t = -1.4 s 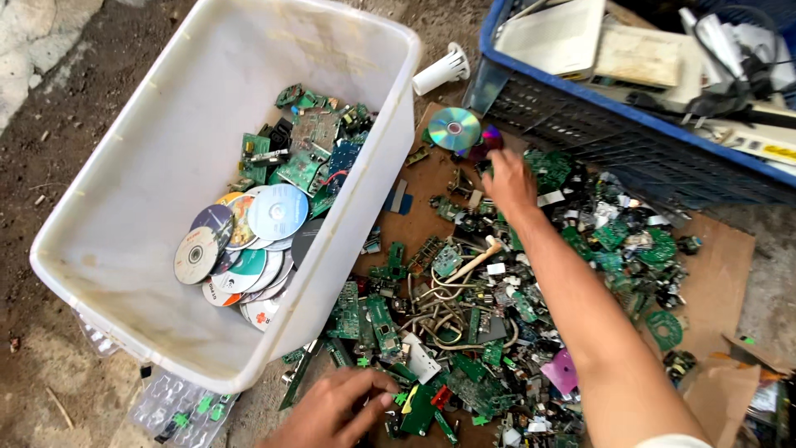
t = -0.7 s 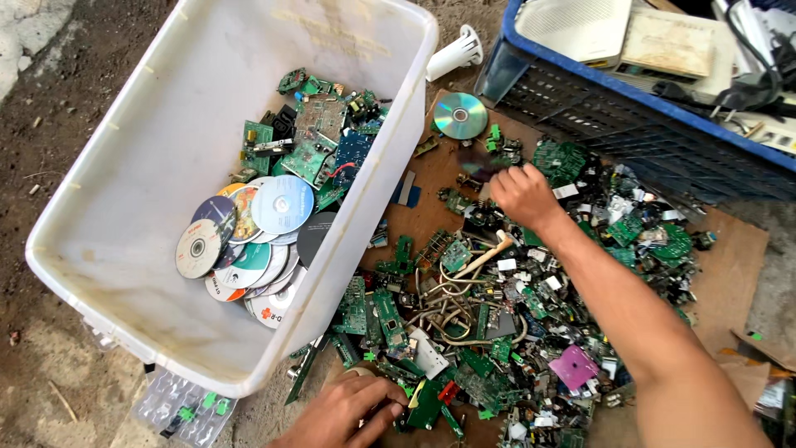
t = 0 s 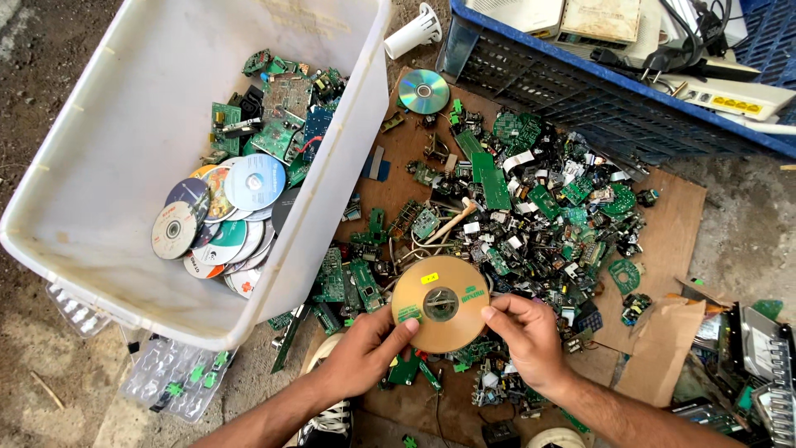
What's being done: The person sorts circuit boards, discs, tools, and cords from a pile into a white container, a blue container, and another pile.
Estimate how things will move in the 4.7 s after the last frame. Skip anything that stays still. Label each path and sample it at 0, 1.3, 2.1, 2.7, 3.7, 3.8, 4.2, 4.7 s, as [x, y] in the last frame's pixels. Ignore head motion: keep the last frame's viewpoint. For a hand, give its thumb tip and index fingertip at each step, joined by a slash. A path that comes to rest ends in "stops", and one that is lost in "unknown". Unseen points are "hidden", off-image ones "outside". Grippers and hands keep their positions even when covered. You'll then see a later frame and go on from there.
gold disc: [440, 304] [279, 99] [229, 101] stops
white disc with shiny underside: [424, 91] [415, 86] [425, 88] [429, 237] [265, 96] [262, 90] [278, 101] [292, 107]
left hand: [416, 323]/[411, 340] [262, 105]/[258, 115] [274, 220]/[279, 209] [370, 281]/[363, 254] [246, 128]/[257, 145] [241, 114]/[254, 129] [270, 119]/[275, 131] [396, 287]/[401, 282]
right hand: [485, 310]/[481, 321] [407, 122]/[410, 112] [424, 111]/[428, 110] [471, 235]/[465, 248] [530, 325]/[515, 316] [527, 326]/[513, 316] [522, 334]/[507, 328] [497, 342]/[490, 337]

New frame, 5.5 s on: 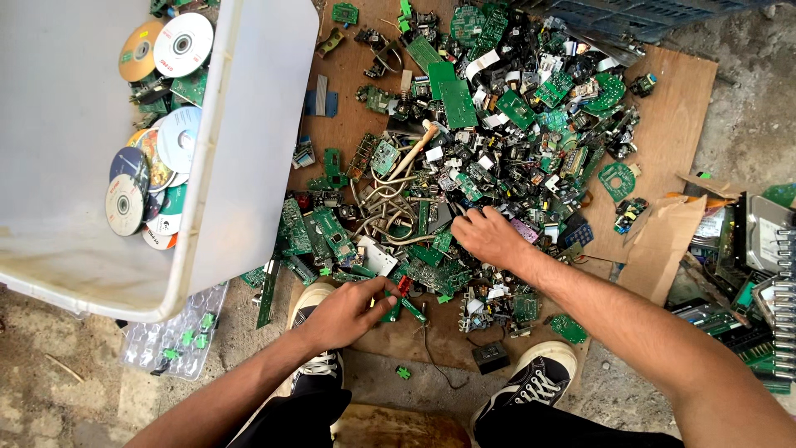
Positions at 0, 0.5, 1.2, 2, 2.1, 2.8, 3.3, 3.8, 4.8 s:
beige power cord: [404, 221] [435, 231] [471, 270] [438, 250] [434, 247] [449, 261] [508, 177] outside outside
left hand: [390, 301]/[397, 299] [396, 280]/[373, 233] [414, 266]/[409, 239] [429, 264]/[453, 246] [423, 253]/[449, 251] [429, 238]/[443, 217] [412, 198]/[428, 185] [406, 223]/[417, 221] [399, 272]/[403, 276]
right hand: [464, 232]/[466, 232] [482, 241]/[474, 239] [549, 246]/[543, 244] [506, 237]/[496, 239] [494, 242]/[494, 232] [505, 262]/[474, 220] [590, 178]/[555, 149] outside [421, 188]/[412, 178]

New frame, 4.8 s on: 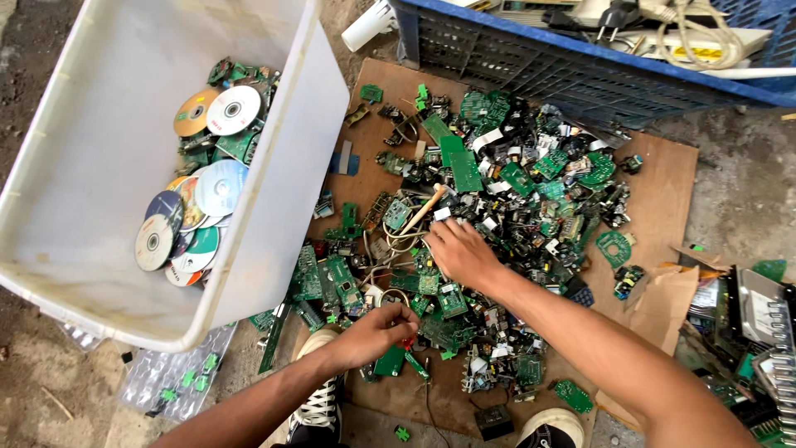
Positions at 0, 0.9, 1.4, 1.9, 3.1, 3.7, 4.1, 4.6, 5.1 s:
cream plastic stick: [423, 210] [440, 254] [447, 315] [585, 69] [616, 11] stops
small square green circuit board: [397, 214] [397, 214] [397, 214] [397, 214] [397, 214] [402, 217] [432, 316] [410, 295] [203, 122]
left hand: [414, 326]/[417, 330] [400, 284]/[390, 245] [411, 274]/[417, 284] [415, 280]/[427, 268] [413, 319]/[414, 328] [405, 313]/[408, 317] [419, 316]/[422, 304] [406, 301]/[403, 309] [209, 130]/[214, 138]
right hand: [435, 248]/[428, 238] [466, 267]/[463, 280] [460, 323]/[438, 322] [576, 138]/[566, 143] [423, 248]/[420, 241] [402, 233]/[414, 206] [450, 330]/[438, 289] [457, 280]/[455, 249] [456, 192]/[469, 169]

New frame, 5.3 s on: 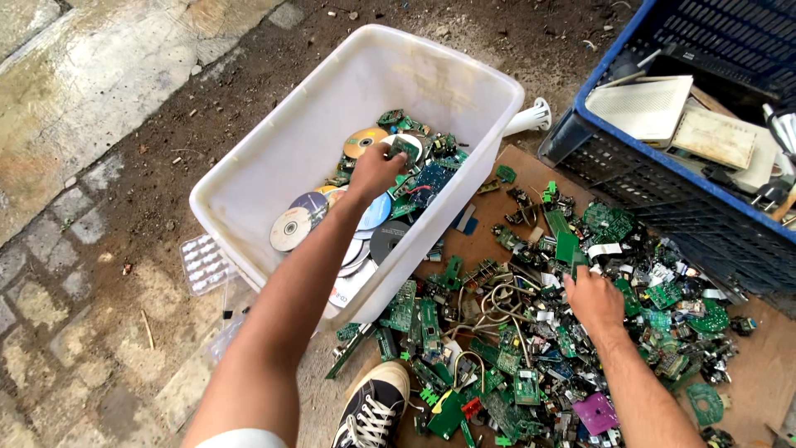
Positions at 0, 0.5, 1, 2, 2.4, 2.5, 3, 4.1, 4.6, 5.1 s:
long green circuit board: [572, 253] [575, 299] [567, 374] [490, 200] [409, 155] [410, 157] [403, 153] stops
green circuit board with connector strip: hidden hidden hidden hidden hidden hidden hidden [667, 377] [646, 408] [587, 422]
left hand: [406, 157]/[402, 160] [410, 154]/[409, 162] [517, 319]/[515, 307] [476, 223]/[458, 239] [403, 158]/[392, 170] [404, 161]/[396, 174] [396, 162]/[399, 162] [533, 388]/[527, 394] [550, 393]/[548, 362] [583, 439]/[576, 419]
right hand: [563, 282]/[580, 279] [598, 303]/[593, 301] [602, 407]/[592, 386] [616, 398]/[589, 394] [611, 391]/[585, 386] [608, 391]/[583, 387] [593, 400]/[577, 393] [659, 382]/[659, 388] [671, 419]/[664, 436] [605, 428]/[588, 434]

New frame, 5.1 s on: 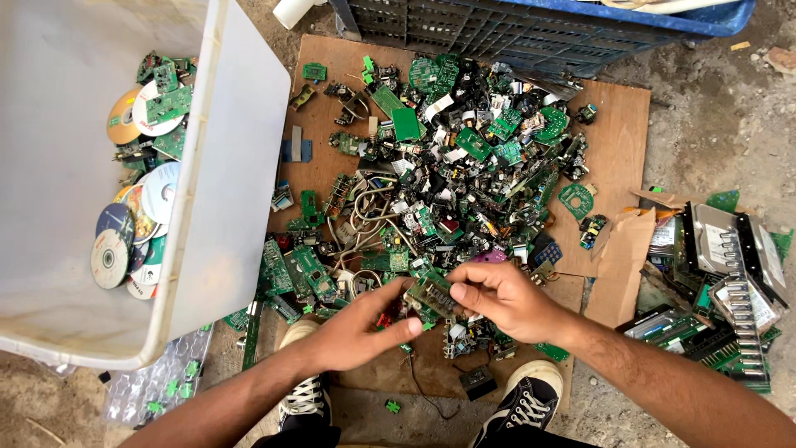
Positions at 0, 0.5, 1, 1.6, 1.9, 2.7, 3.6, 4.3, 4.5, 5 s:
green circuit board with connector strip: [434, 296] [363, 275] outside [161, 129] hidden hidden hidden hidden hidden hidden
green circuit board with white markings: hidden hidden hidden hidden hidden [469, 251] [427, 254] [405, 313] [352, 250] [121, 119]
left hand: [421, 322]/[431, 296] [363, 292]/[360, 283] outside [144, 117]/[130, 106] [119, 145]/[128, 142] [369, 283]/[377, 280] [380, 291]/[376, 274] [385, 314]/[371, 335] [326, 261]/[326, 271] [105, 133]/[122, 148]
right hand: [451, 293]/[445, 303] [437, 278]/[416, 260] [455, 243]/[439, 247] [464, 252]/[452, 253] [464, 260]/[452, 260] [463, 256]/[467, 246] [460, 256]/[466, 270] [437, 262]/[432, 283] [450, 259]/[441, 273] [483, 240]/[471, 248]

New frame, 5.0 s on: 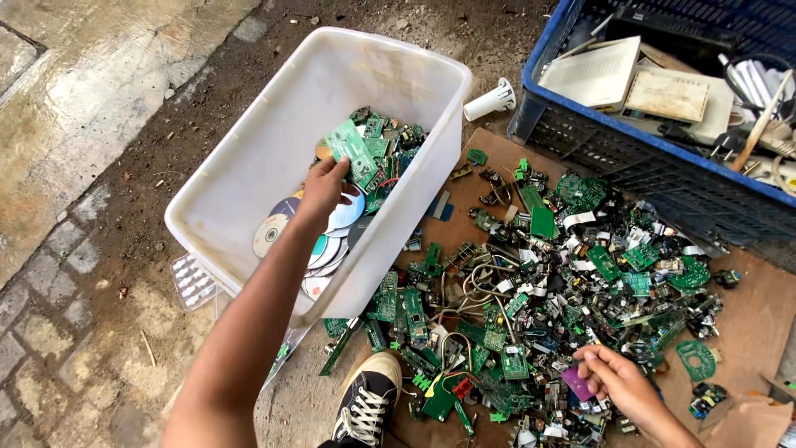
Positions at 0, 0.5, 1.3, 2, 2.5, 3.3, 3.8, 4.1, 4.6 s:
green circuit board with white markings: [352, 151] [370, 145] [370, 145] [370, 145] [370, 145] [370, 145] hidden hidden hidden
green circuit board with yellow component: hidden hidden hidden [667, 338] [659, 349] [538, 350] [359, 138] [373, 144] [383, 147]
left hand: [348, 157]/[350, 171] [381, 169]/[384, 173] [472, 328]/[477, 325] [496, 372]/[493, 377] [505, 376]/[501, 379] [512, 358]/[500, 370] [351, 157]/[356, 173] [366, 156]/[371, 164] [375, 149]/[373, 160]
right hand: [590, 358]/[573, 360] [586, 360]/[571, 364] [670, 345]/[679, 351] [673, 319]/[692, 323] [681, 372]/[675, 355] [601, 364]/[555, 350] [606, 348]/[581, 348] [606, 347]/[584, 347] [600, 352]/[579, 355]

